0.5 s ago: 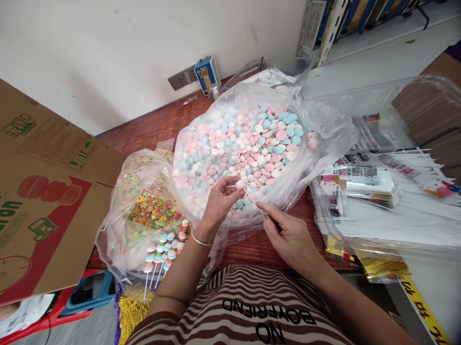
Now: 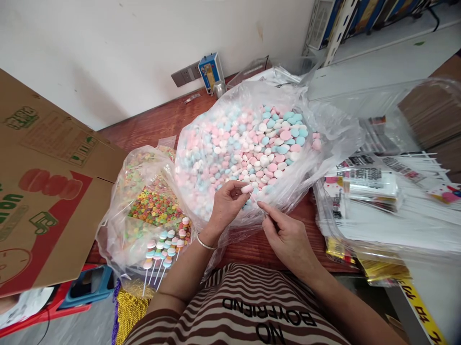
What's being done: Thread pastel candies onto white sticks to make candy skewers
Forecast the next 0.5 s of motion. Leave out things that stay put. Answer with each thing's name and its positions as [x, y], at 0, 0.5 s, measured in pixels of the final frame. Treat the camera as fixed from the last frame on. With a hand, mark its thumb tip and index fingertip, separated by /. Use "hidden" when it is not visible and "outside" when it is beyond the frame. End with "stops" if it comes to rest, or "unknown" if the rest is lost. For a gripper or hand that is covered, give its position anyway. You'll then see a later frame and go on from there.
pale pink round candy: [247, 189] [246, 202]
left hand: [253, 194]/[248, 187] [253, 205]/[250, 200]
right hand: [266, 216]/[255, 203] [255, 213]/[249, 206]

